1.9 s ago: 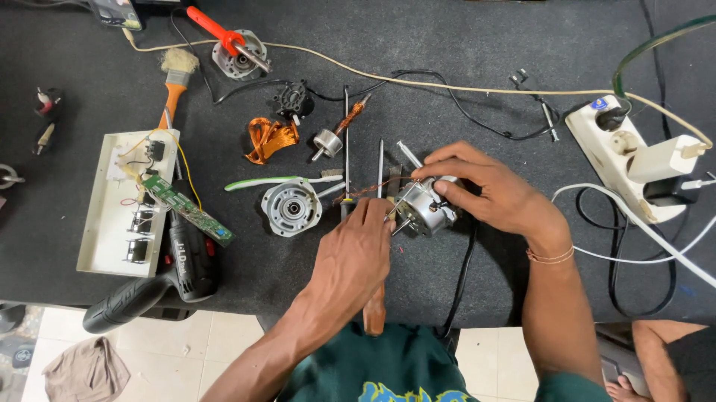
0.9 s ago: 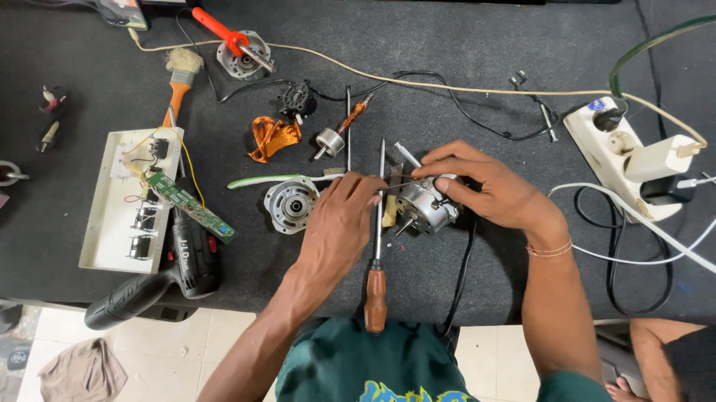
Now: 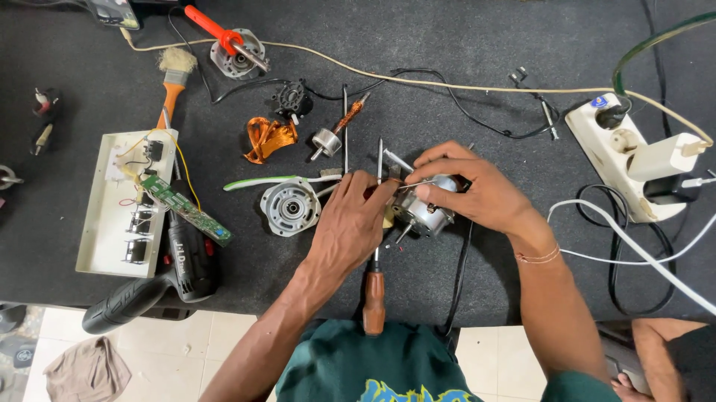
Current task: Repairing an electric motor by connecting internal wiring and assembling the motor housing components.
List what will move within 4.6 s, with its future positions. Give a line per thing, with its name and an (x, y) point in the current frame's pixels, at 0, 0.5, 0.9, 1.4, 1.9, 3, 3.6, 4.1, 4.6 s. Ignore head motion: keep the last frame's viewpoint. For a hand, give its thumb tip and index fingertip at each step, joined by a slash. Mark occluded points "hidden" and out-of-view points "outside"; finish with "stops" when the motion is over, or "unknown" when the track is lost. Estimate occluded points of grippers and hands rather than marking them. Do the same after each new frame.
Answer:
silver electric motor: (427, 207) (426, 208) (426, 209) (428, 209) (426, 207) (425, 210) (421, 207) (419, 205) (413, 206)
small red-handled screwdriver: (403, 186) (398, 189) (400, 187) hidden hidden (352, 192) (357, 214) (361, 235) (367, 220)
twisted copper wire: hidden hidden (396, 176) (404, 228) hidden (379, 196) (379, 196) (379, 196) (383, 192)
left hand: (382, 198)/(395, 191) (394, 199)/(395, 187) (398, 196)/(400, 179) (400, 194)/(406, 181) (394, 189)/(400, 188) (382, 224)/(346, 217) (353, 236)/(345, 238) (356, 245)/(346, 241) (352, 238)/(353, 233)
right hand: (418, 194)/(408, 178) (413, 186)/(408, 177) (415, 182)/(408, 179) (415, 183)/(407, 177) (424, 169)/(408, 175) (424, 177)/(408, 177) (428, 171)/(415, 166) (426, 194)/(424, 164) (404, 211)/(414, 179)

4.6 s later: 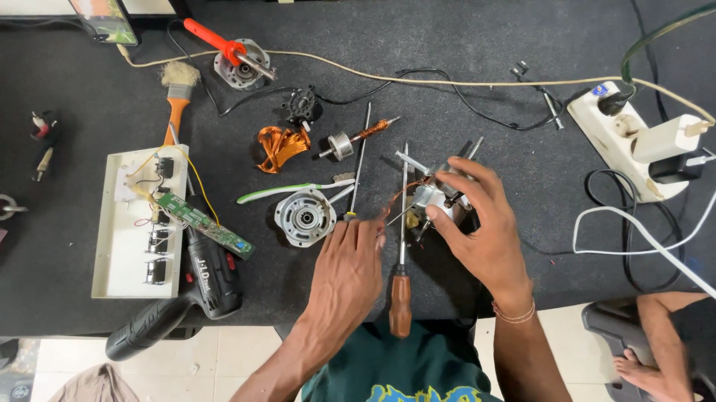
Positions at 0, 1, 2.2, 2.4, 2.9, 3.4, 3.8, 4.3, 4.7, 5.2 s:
silver electric motor: (440, 204) (445, 200) (456, 205) (456, 202) (452, 195) (454, 197) (456, 200) (458, 199) (451, 198) (450, 197)
small red-handled screwdriver: (392, 221) (417, 201) (424, 189) (443, 192) (413, 174) (418, 158) (437, 173) (462, 194) (431, 212) (428, 212)
twisted copper wire: (403, 192) hidden hidden hidden (383, 170) (394, 161) hidden hidden hidden hidden
left hand: (378, 240)/(379, 235) (415, 195)/(429, 178) (425, 197)/(414, 212) (433, 205)/(423, 210) (414, 195)/(408, 207) (424, 177)/(412, 188) (439, 187)/(429, 197) (435, 206)/(438, 204) (415, 222)/(420, 220) (416, 224)/(417, 220)
right hand: (431, 209)/(439, 178) (422, 202)/(450, 178) (425, 205)/(456, 188) (427, 211)/(455, 187) (421, 206)/(452, 185) (426, 209)/(456, 188) (429, 214)/(458, 186) (427, 208)/(456, 184) stops

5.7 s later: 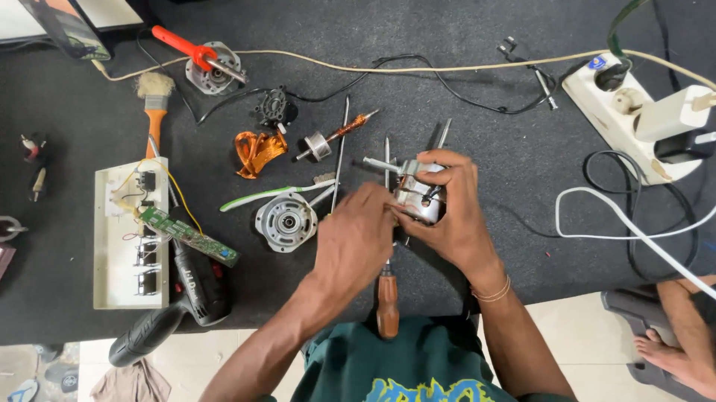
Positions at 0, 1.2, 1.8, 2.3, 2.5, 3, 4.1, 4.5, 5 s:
silver electric motor: (422, 194) (425, 194) (423, 191) (423, 193) (425, 193) (427, 192) (421, 194) (415, 196) (400, 199)
small red-handled screwdriver: (403, 210) (402, 192) (402, 189) (402, 186) (402, 185) (402, 165) (399, 162) (382, 174) (323, 239)
twisted copper wire: hidden hidden (391, 174) (405, 222) (411, 241) (402, 231) (393, 223) (391, 229) (378, 233)
left hand: (389, 215)/(390, 213) (398, 194)/(392, 205) (395, 181)/(393, 169) (390, 190)/(384, 196) (396, 195)/(386, 210) (392, 176)/(382, 190) (392, 175)/(386, 182) (374, 188)/(374, 203) (323, 249)/(323, 255)
right hand: (390, 208)/(422, 178) (391, 211)/(426, 182) (392, 213)/(425, 178) (392, 212)/(426, 180) (394, 211)/(426, 178) (395, 213)/(431, 169) (393, 211)/(426, 173) (388, 217)/(426, 174) (376, 213)/(382, 178)

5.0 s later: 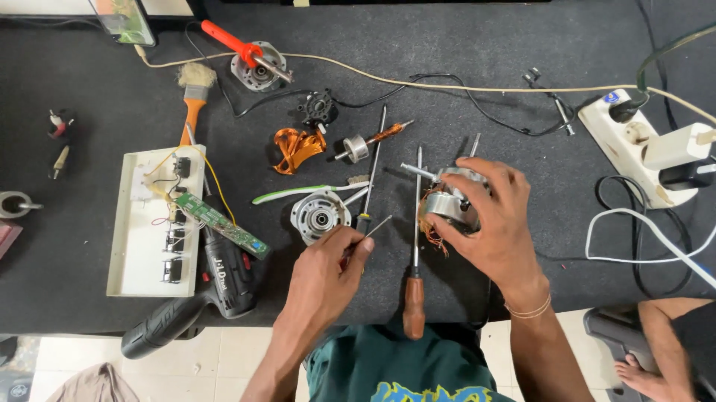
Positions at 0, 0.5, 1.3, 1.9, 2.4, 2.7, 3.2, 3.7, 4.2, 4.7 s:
small red-handled screwdriver: (369, 233) (396, 246) (421, 212) hidden hidden hidden hidden hidden hidden hidden
twisted copper wire: (430, 229) (436, 234) (459, 190) (488, 186) (464, 195) (452, 190) (448, 187) (446, 199) (458, 208) (462, 219)
left hand: (370, 243)/(366, 250) (390, 254)/(385, 264) (416, 227)/(413, 227) (427, 210)/(425, 213) (421, 206)/(423, 213) (423, 198)/(431, 207) (424, 206)/(428, 216) (424, 200)/(428, 210) (420, 202)/(430, 214) (419, 210)/(426, 215)
right hand: (426, 211)/(440, 178) (431, 194)/(420, 183) (467, 175)/(467, 172) (462, 180)/(472, 171) (474, 196)/(476, 196) (467, 189)/(457, 185) (442, 161)/(440, 161) (453, 209)/(455, 208) (458, 208)/(464, 209) (452, 211)/(456, 212)

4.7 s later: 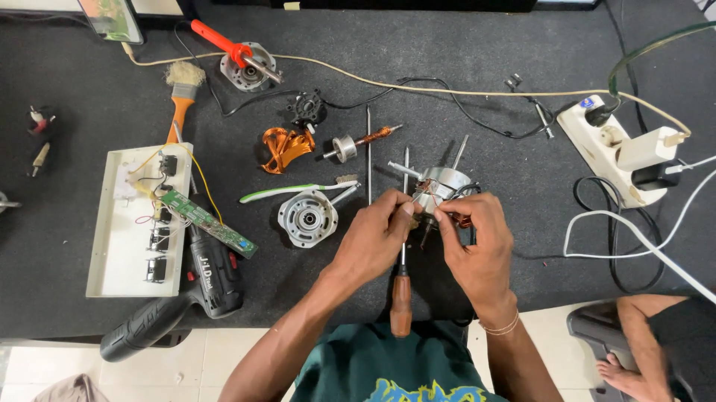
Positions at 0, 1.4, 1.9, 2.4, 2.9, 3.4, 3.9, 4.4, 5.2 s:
small red-handled screwdriver: hidden (416, 220) (431, 264) (448, 266) (466, 268) (493, 203) (408, 146) (407, 163) (389, 220)
twisted copper wire: (450, 214) (428, 198) (426, 205) (427, 203) (428, 201) hidden hidden hidden (427, 211)
left hand: (408, 206)/(415, 212) (404, 276)/(405, 260) (445, 305)/(421, 268) (434, 243)/(438, 232) (450, 258)/(457, 247) (488, 207)/(476, 190) (423, 156)/(414, 130) (391, 186)/(405, 169) (381, 228)/(385, 220)
right hand: (440, 207)/(443, 207) (421, 244)/(418, 228) (428, 250)/(425, 235) (430, 253)/(435, 237) (442, 245)/(445, 238) (456, 229)/(478, 211) (418, 231)/(475, 179) stops

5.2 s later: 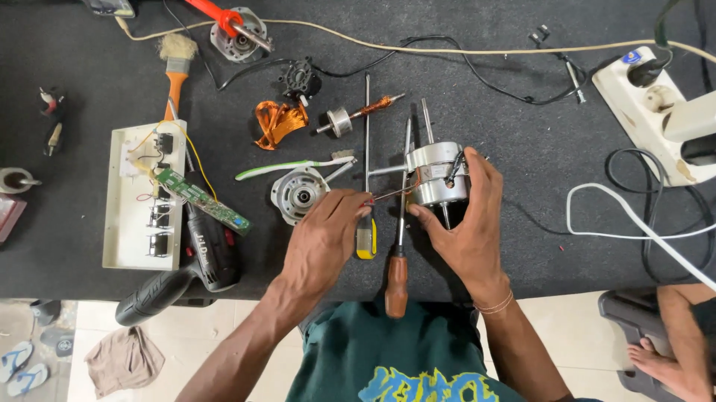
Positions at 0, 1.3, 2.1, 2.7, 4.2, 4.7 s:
twisted copper wire: (417, 190) (411, 235) (411, 235) (391, 134) hidden (410, 185)
left hand: (366, 208)/(372, 199) (441, 367)/(452, 370) (410, 212)/(421, 180) (414, 170)/(414, 171) (402, 180)/(417, 171) (410, 187)/(420, 177)
right hand: (409, 208)/(470, 150) (405, 211)/(465, 152) (414, 205)/(466, 153) (408, 207)/(469, 154) (414, 177)/(418, 139) (442, 213)/(452, 233)

